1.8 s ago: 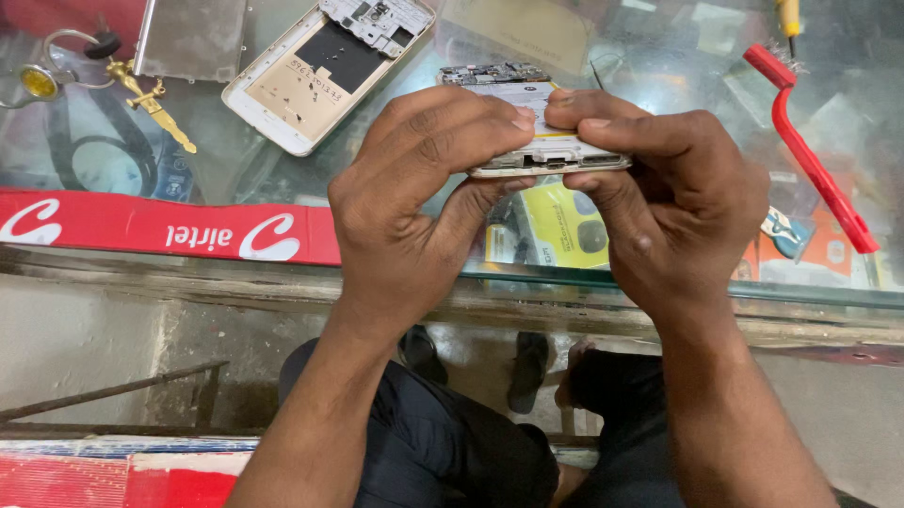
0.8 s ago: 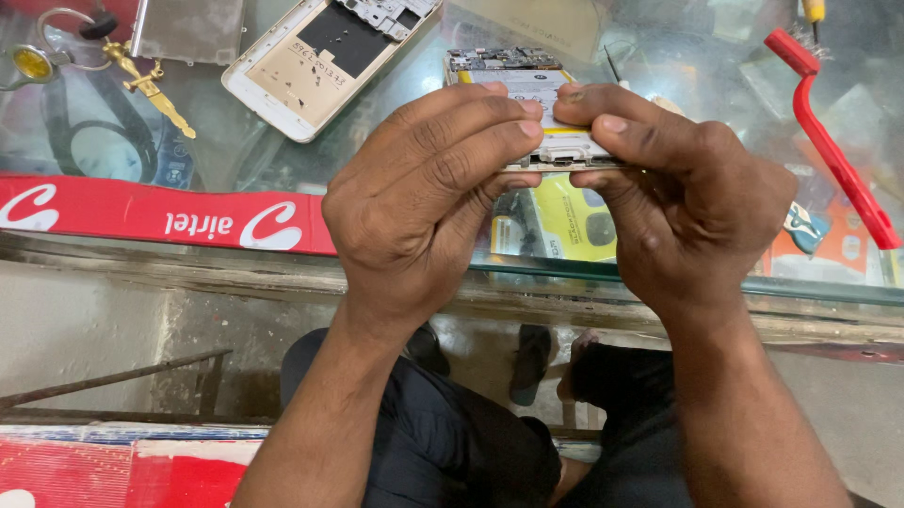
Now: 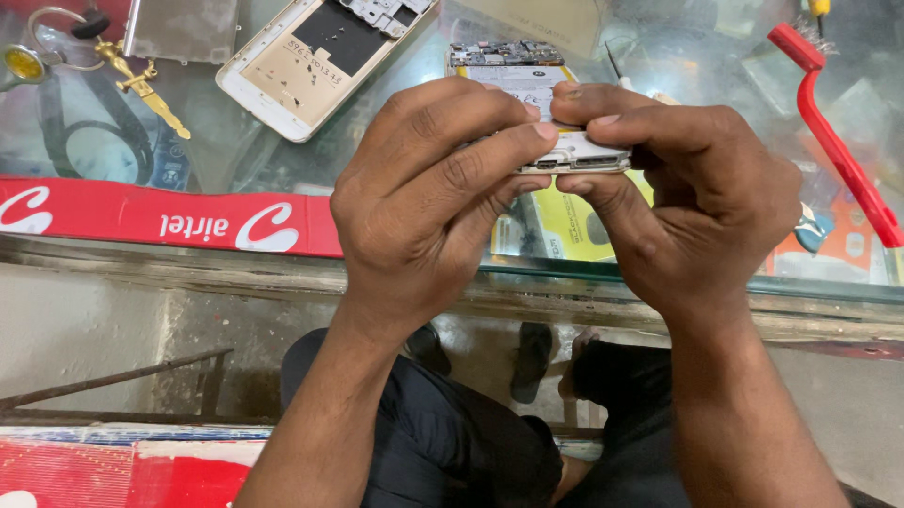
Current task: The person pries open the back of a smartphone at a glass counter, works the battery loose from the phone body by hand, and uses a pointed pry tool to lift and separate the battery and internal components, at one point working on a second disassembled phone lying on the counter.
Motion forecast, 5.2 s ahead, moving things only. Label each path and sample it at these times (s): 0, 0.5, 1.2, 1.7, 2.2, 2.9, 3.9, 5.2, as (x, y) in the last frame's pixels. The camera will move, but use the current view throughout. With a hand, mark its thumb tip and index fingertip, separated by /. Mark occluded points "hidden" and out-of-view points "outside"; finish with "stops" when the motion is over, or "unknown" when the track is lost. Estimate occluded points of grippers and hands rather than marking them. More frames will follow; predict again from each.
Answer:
opened smartphone with yellow-edged battery: (534, 99) (531, 95) (532, 93) (530, 92) (518, 89) (591, 30) (571, 36) (509, 48)
left hand: (544, 173)/(546, 135) (543, 170)/(543, 134) (528, 164)/(516, 124) (524, 162)/(515, 139) (522, 166)/(529, 152) (522, 170)/(409, 36) (508, 163)/(432, 64) (521, 141)/(466, 78)
right hand: (574, 175)/(610, 119) (569, 176)/(604, 130) (561, 173)/(606, 131) (564, 185)/(611, 131) (611, 136)/(627, 58) (602, 139)/(701, 37) (582, 160)/(602, 54) (553, 169)/(564, 75)

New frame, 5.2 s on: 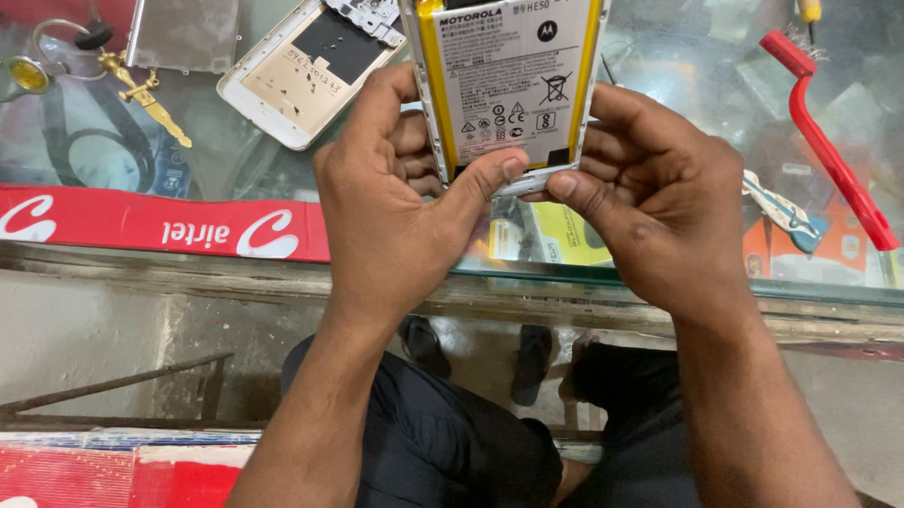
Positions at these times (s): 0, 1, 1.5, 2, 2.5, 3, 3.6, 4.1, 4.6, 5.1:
opened smartphone with yellow-edged battery: (506, 56) (544, 48) (554, 49) (549, 52) (531, 58) (517, 53) (517, 85) (524, 95) (531, 120) (551, 136)
left hand: (518, 147)/(463, 86) (490, 169)/(447, 42) (509, 183)/(471, 23) (512, 182)/(469, 13) (501, 174)/(456, 33) (496, 164)/(444, 30) (504, 151)/(499, 115) (533, 179)/(502, 115) (549, 193)/(541, 146) (559, 202)/(544, 157)
right hand: (550, 174)/(559, 82) (580, 149)/(587, 73) (583, 145)/(597, 52) (579, 157)/(597, 61) (561, 150)/(620, 39) (566, 168)/(563, 126) (563, 157)/(573, 110) (582, 150)/(591, 112) (582, 173)/(610, 134) (588, 184)/(625, 132)

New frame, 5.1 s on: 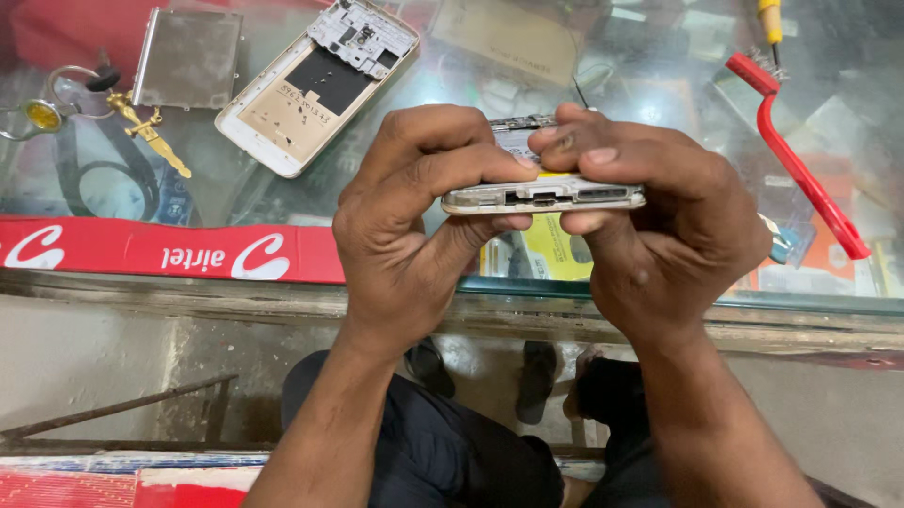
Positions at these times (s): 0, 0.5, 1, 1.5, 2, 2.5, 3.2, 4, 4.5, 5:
opened smartphone with yellow-edged battery: (525, 158) (523, 160) (527, 157) (534, 152) (526, 131) (489, 143) stops
white precision screwdriver with black cap: (582, 96) (582, 96) (582, 96) (582, 96) (582, 96) (582, 96) (582, 96) (602, 154) (624, 158) (555, 145)
left hand: (536, 219)/(520, 178) (520, 223)/(509, 182) (519, 225)/(516, 177) (559, 230)/(540, 176) (548, 204)/(541, 162) (490, 248)/(514, 215) (491, 259)/(499, 229) (502, 252)/(507, 230) (509, 247)/(506, 237) (509, 246)/(506, 236)
right hand: (560, 202)/(594, 152) (540, 214)/(572, 167) (546, 211)/(576, 173) (566, 207)/(593, 170) (563, 201)/(591, 162) (542, 248)/(537, 203) (778, 197)/(795, 163) (682, 157)/(700, 143) (725, 165)/(741, 105) (597, 131)/(621, 83)

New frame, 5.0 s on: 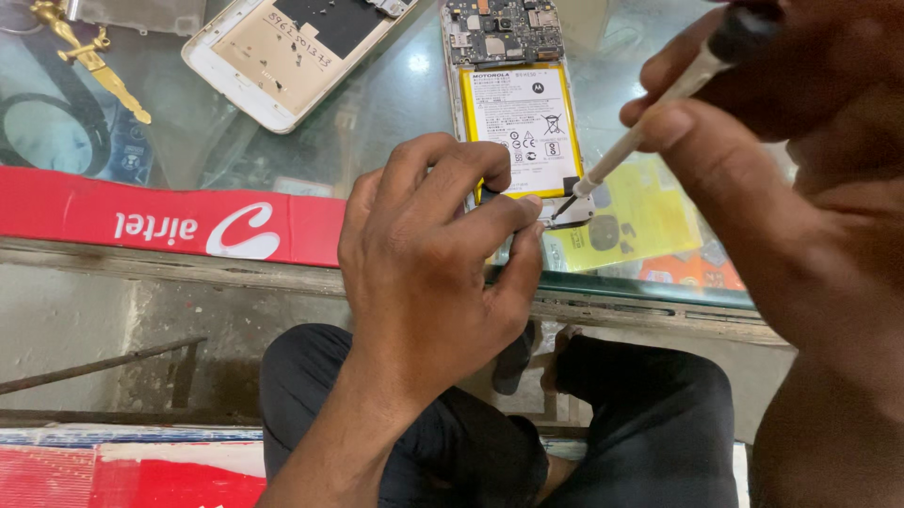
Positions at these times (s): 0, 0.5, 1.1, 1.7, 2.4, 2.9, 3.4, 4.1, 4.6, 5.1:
white precision screwdriver with black cap: (650, 124) (616, 131) (626, 120) (634, 124) (634, 134) (621, 149) (638, 143) (640, 140) (624, 137) (639, 149)
right hand: (656, 106)/(697, 49) (606, 157)/(646, 16) (603, 158)/(697, 6) (577, 199)/(713, 13) (570, 196)/(716, 36) (582, 197)/(677, 33) (564, 209)/(731, 64) (587, 189)/(732, 54) (577, 188)/(727, 41) (577, 199)/(743, 59)

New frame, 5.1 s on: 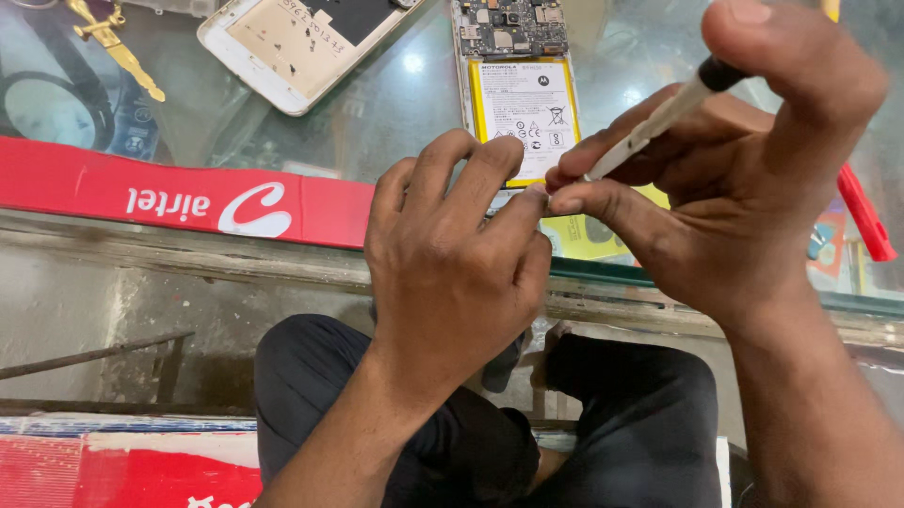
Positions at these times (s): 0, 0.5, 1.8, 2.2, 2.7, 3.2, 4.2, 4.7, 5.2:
opened smartphone with yellow-edged battery: (520, 96) (520, 96) (519, 95) (518, 95) (519, 97) (516, 97) (518, 95) (512, 100) (501, 99)
white precision screwdriver with black cap: (643, 134) (648, 129) (755, 200) (615, 284) (612, 279) (599, 268) (835, 115) (791, 113) (683, 123)
left hand: (522, 222)/(530, 200) (523, 224)/(528, 206) (518, 214)/(529, 185) (518, 228)/(527, 184) (526, 275)/(534, 198) (496, 255)/(519, 187) (535, 251)/(535, 187) (531, 268)/(528, 184) (525, 261)/(509, 184)
right hand: (576, 190)/(739, 53) (580, 185)/(742, 51) (666, 161)/(673, 137) (584, 230)/(579, 200) (588, 220)/(588, 205) (588, 224)/(574, 200) (709, 177)/(718, 102) (709, 128)/(710, 102) (637, 137)/(641, 143)

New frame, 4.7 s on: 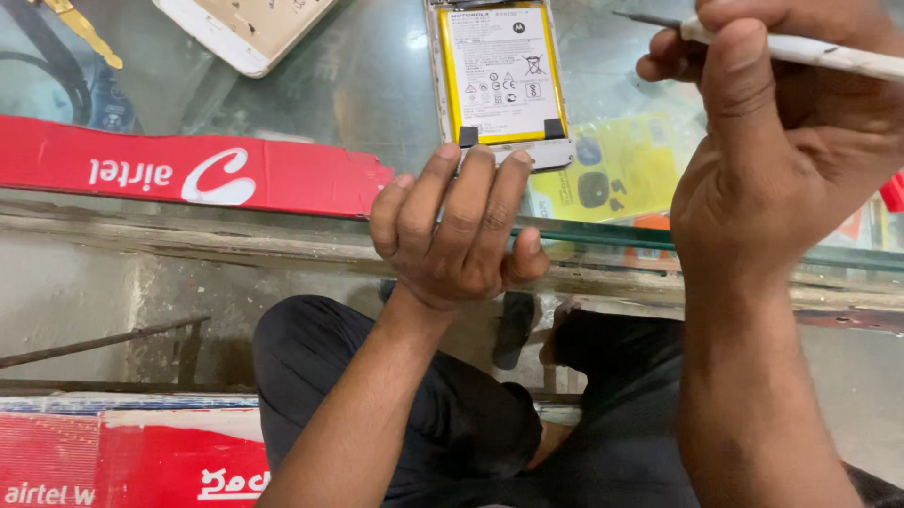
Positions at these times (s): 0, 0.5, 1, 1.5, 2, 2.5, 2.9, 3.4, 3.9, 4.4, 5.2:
white precision screwdriver with black cap: (798, 49) (678, 70) (674, 75) (672, 72) (695, 52) (648, 69) (656, 72) (605, 69) (565, 56) (582, 58) (581, 67)
left hand: (523, 236)/(518, 149) (517, 229)/(499, 149) (518, 230)/(504, 149) (533, 238)/(522, 146) (552, 237)/(527, 145) (549, 243)/(506, 183) (549, 237)/(512, 154) (555, 228)/(515, 152) stops
right hand: (707, 74)/(709, 43) (629, 89)/(634, 94) (619, 86)/(628, 86) (613, 85)/(628, 94) (657, 46)/outside (619, 128)/outside (617, 117)/outside (597, 110)/outside (553, 110)/outside (524, 105)/outside (537, 132)/outside

